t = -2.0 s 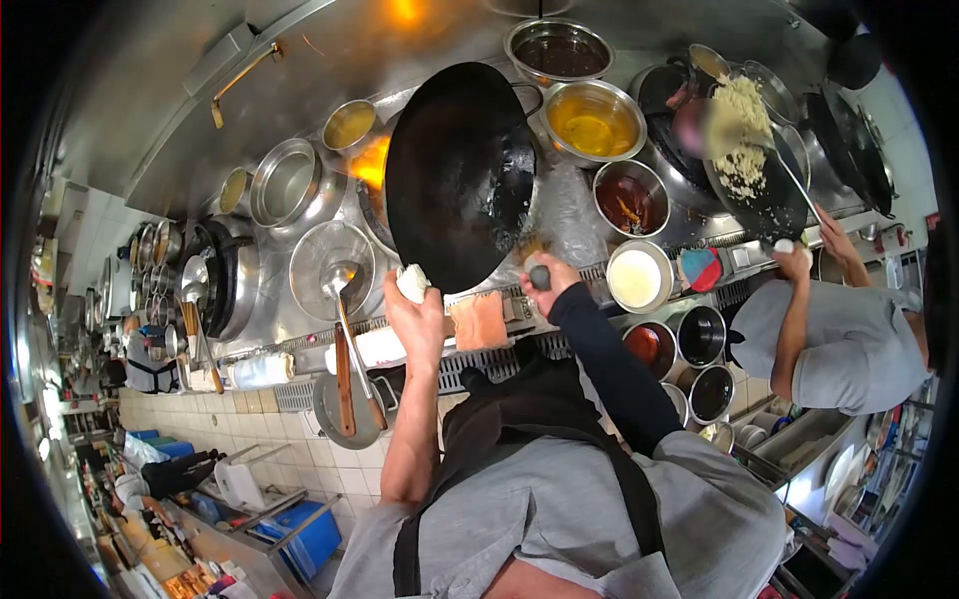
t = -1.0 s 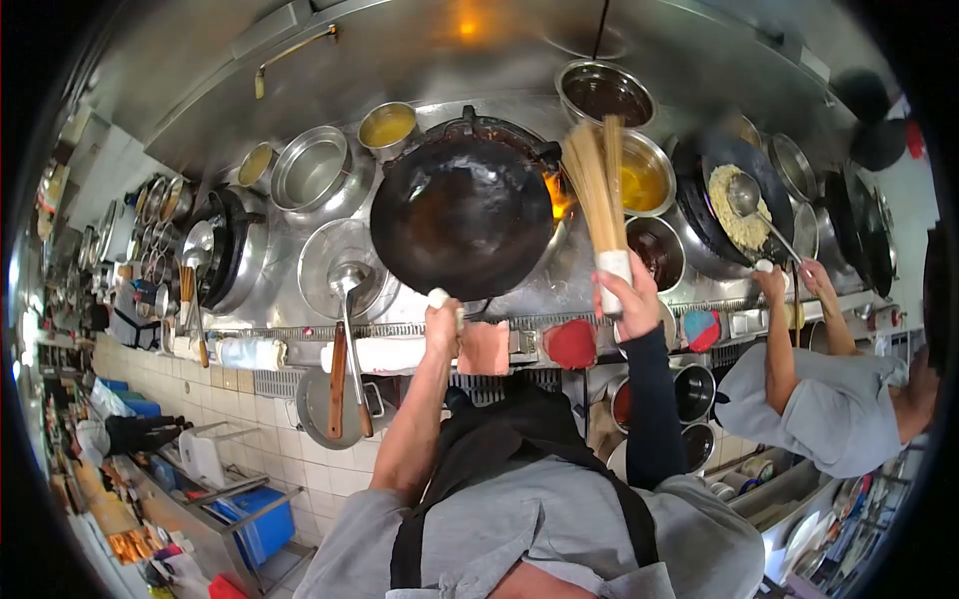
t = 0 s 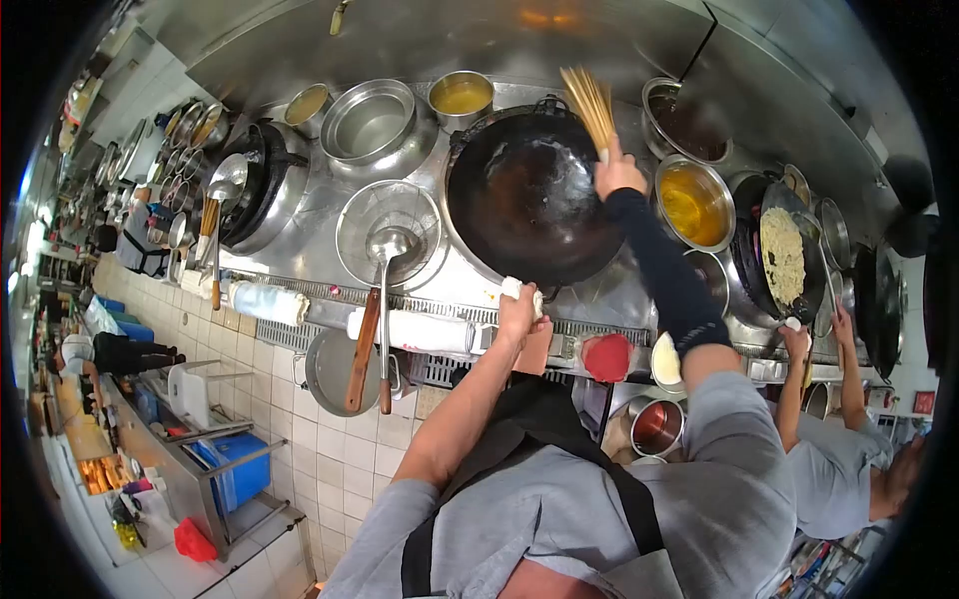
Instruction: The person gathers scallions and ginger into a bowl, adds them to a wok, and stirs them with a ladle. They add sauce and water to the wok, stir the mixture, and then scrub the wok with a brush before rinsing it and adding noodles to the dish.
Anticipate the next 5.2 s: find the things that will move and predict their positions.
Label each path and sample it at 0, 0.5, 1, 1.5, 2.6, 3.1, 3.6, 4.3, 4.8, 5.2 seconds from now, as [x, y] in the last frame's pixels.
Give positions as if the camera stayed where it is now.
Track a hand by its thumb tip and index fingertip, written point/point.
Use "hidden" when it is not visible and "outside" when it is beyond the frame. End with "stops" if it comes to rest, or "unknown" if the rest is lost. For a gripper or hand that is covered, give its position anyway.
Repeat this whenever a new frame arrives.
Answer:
black wok: [535, 199] [537, 200] [533, 210] [519, 261] [541, 194] stops
small white cloth: [517, 291] [518, 289] [505, 304] [483, 367] [573, 445] [479, 329] [361, 367] [459, 357] [533, 340] [522, 346]
bamboo wok brush: [595, 120] [578, 175] [648, 198] [624, 318] stops
long steel ladle: [384, 302] [384, 302] [384, 302] [384, 302] [384, 302] [384, 302] [383, 313] [500, 262] [709, 259] [718, 274]
left hand: [533, 284]/[536, 292] [533, 284]/[534, 295] [522, 303]/[523, 304] [497, 351]/[501, 355] [572, 476]/[584, 455] [491, 359]/[486, 337] [376, 378]/[363, 361] [480, 377]/[466, 353] [545, 356]/[532, 327] [520, 368]/[502, 347]
right hand: [598, 174]/[607, 155] [587, 204]/[593, 189] [643, 258]/[667, 232] [611, 363]/[641, 340] [577, 447]/[573, 436] [457, 394]/[451, 390] [395, 375]/[393, 380] [532, 374]/[530, 369] [694, 318]/[694, 324] [706, 327]/[699, 322]

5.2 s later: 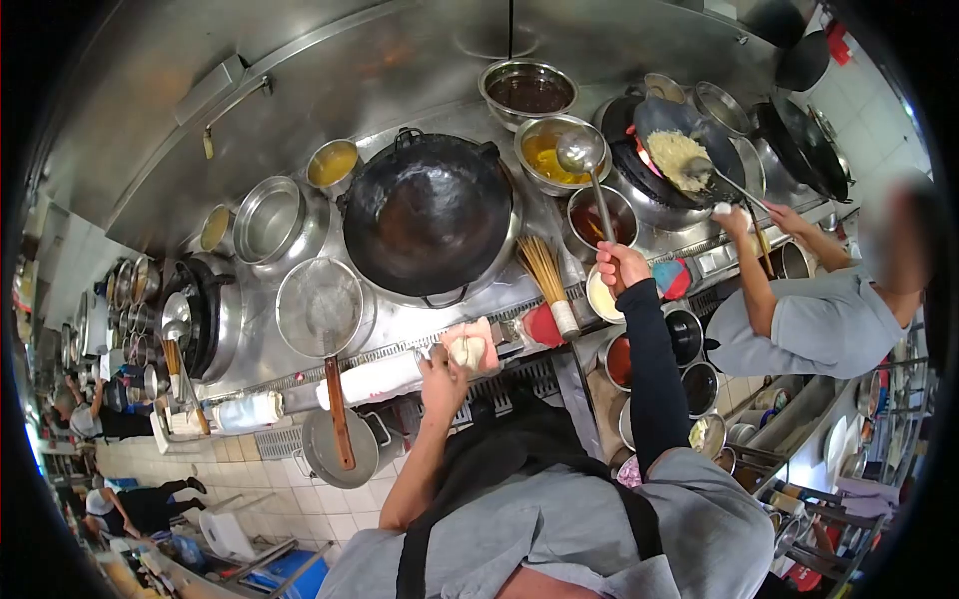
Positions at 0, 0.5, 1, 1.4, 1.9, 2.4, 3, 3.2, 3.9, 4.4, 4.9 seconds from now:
long steel ladle: [598, 195] [562, 227] [471, 268] [433, 304] [432, 305] [430, 304] [425, 300] [425, 298] [400, 277] [386, 282] [463, 269]
handful of chopped red onion: hidden hidden hidden hidden hidden hidden [649, 453] [648, 456] [674, 410] [428, 225] [428, 225]
left hand: [465, 365]/[443, 355] [439, 398]/[429, 386] [453, 376]/[455, 374] [442, 358]/[446, 365] [436, 357]/[442, 361] [435, 358]/[441, 360] [429, 349]/[436, 353] [429, 352]/[435, 355] [398, 321]/[405, 325] [393, 327]/[401, 331] [503, 385]/[495, 377]
right hand: [609, 244]/[601, 244] [590, 296]/[574, 295] [482, 334]/[494, 323] [519, 391]/[521, 382] [622, 468]/[648, 454] [645, 466]/[650, 460] [637, 455]/[650, 451] [639, 454]/[650, 449] [651, 421]/[664, 406] [446, 173]/[443, 164] [505, 327]/[504, 307]

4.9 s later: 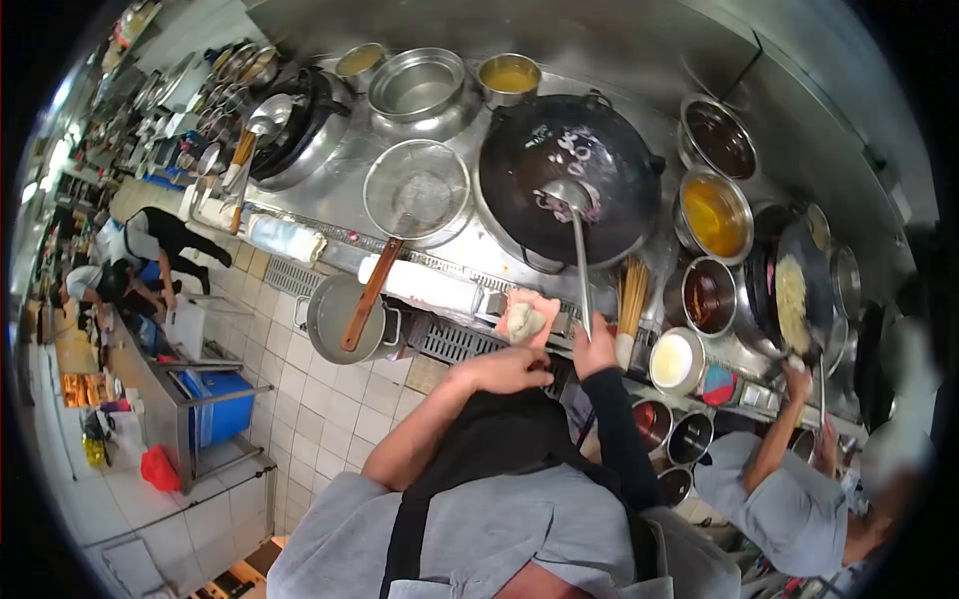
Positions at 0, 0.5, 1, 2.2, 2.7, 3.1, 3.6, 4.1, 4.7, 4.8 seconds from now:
long steel ladle: [580, 252] [600, 215] [610, 233] [353, 53] [396, 97] [383, 100] stops
left hand: [551, 379]/[545, 365] [395, 402]/[392, 401] [357, 431]/[359, 429] [359, 437]/[361, 436] [354, 420]/[356, 418] [340, 406]/[346, 408] [352, 422]/[352, 424] stops
right hand: [580, 328]/[590, 310] [578, 264]/[580, 259] [576, 290]/[590, 290] [368, 91]/[350, 91] [394, 115]/[401, 121] [375, 114]/[383, 122] [370, 110]/[378, 117] [369, 106]/[381, 114] stops

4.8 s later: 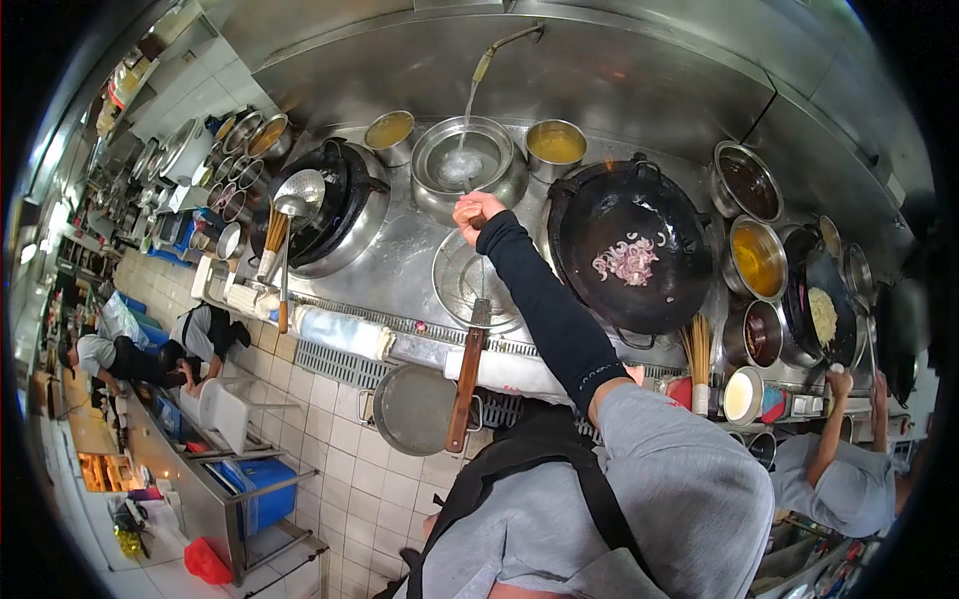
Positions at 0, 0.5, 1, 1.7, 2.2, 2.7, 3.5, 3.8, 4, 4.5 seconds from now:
long steel ladle: [468, 184] [515, 192] [646, 287] [706, 346] [731, 424] [748, 521] [755, 522] [750, 503] [747, 458] [722, 398]
left hand: [449, 511]/[445, 512] [446, 509]/[442, 509] [430, 502]/[432, 503] [366, 477]/[366, 475] [567, 371]/[566, 358] [654, 357]/[656, 352] [654, 354]/[652, 349] [648, 350]/[649, 345] [646, 350]/[647, 346] [636, 373]/[650, 350]
right hand: [462, 194]/[476, 203] [539, 212]/[538, 222] [669, 318]/[667, 327] [705, 395]/[706, 405] [668, 505]/[670, 496] [704, 554]/[702, 556] [712, 559]/[710, 554] [700, 550]/[699, 542] [696, 528]/[695, 518] [685, 465]/[682, 456]

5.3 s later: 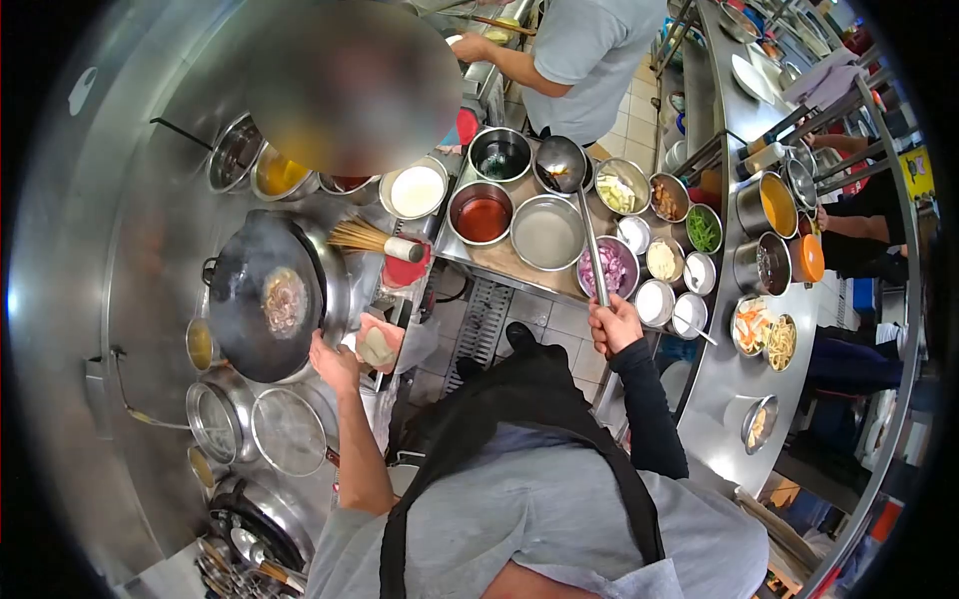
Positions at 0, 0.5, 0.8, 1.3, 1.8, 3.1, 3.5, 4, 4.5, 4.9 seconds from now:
black wok: [265, 298] [265, 301] [261, 305] [251, 317] [281, 304] stops
long steel ladle: [586, 222] [588, 223] [574, 231] [375, 294] [283, 332] [596, 362] [611, 364] [623, 351] [637, 350] [619, 347]
small steel spoon: [695, 328] [695, 328] [695, 328] [695, 328] hidden [709, 320] [717, 278] [721, 284] [686, 279] [682, 278]
left hand: [338, 347]/[317, 330] [336, 349]/[317, 331] [323, 348]/[314, 340] [314, 349]/[311, 345] [331, 359]/[325, 354] [562, 422]/[565, 406] [581, 428]/[584, 413] [597, 413]/[596, 399] [612, 408]/[607, 396] [594, 409]/[589, 396]
right hand: [594, 309]/[594, 303] [594, 306]/[593, 303] [589, 305]/[582, 303] [455, 385]/[447, 377] [356, 390]/[361, 390] [715, 322]/[713, 318] [723, 287]/[720, 282] [731, 301]/[729, 295] [695, 288]/[690, 283] [693, 286]/[687, 281]

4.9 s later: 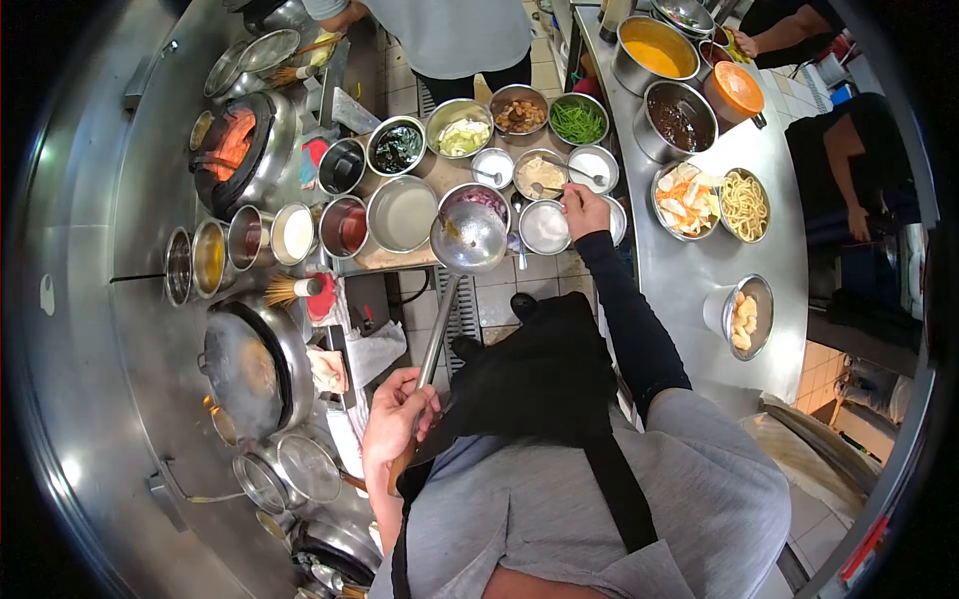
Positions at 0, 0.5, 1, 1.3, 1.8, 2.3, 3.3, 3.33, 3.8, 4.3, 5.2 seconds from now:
long steel ladle: [445, 311] [444, 308] [458, 297] [418, 298] [387, 319] [477, 319] [513, 353] [514, 352] [523, 359] [536, 360] [519, 332]
small steel spoon: [550, 189] [548, 190] [569, 196] [560, 226] [559, 232] hidden hidden hidden [596, 278] [596, 278] hidden
squeeze bottle of dark sauce: hidden hidden hidden hidden hidden hidden [772, 598] [737, 572] [632, 422] [623, 419] hidden
left hand: [429, 388]/[430, 374] [426, 381]/[426, 368] [438, 361]/[439, 347] [399, 368]/[399, 350] [370, 381]/[370, 369] [430, 373]/[437, 357] [451, 386]/[461, 373] [452, 386]/[462, 371] [469, 390]/[476, 374] [472, 393]/[481, 374] [453, 375]/[462, 356]
right hand: [571, 191]/[566, 188] [574, 192]/[567, 190] [600, 212]/[594, 206] [580, 230]/[577, 226] [593, 235]/[588, 229] [670, 264]/[679, 252] outside/[848, 534] outside/[797, 508] [619, 420]/[644, 406] [614, 410]/[632, 402] unknown

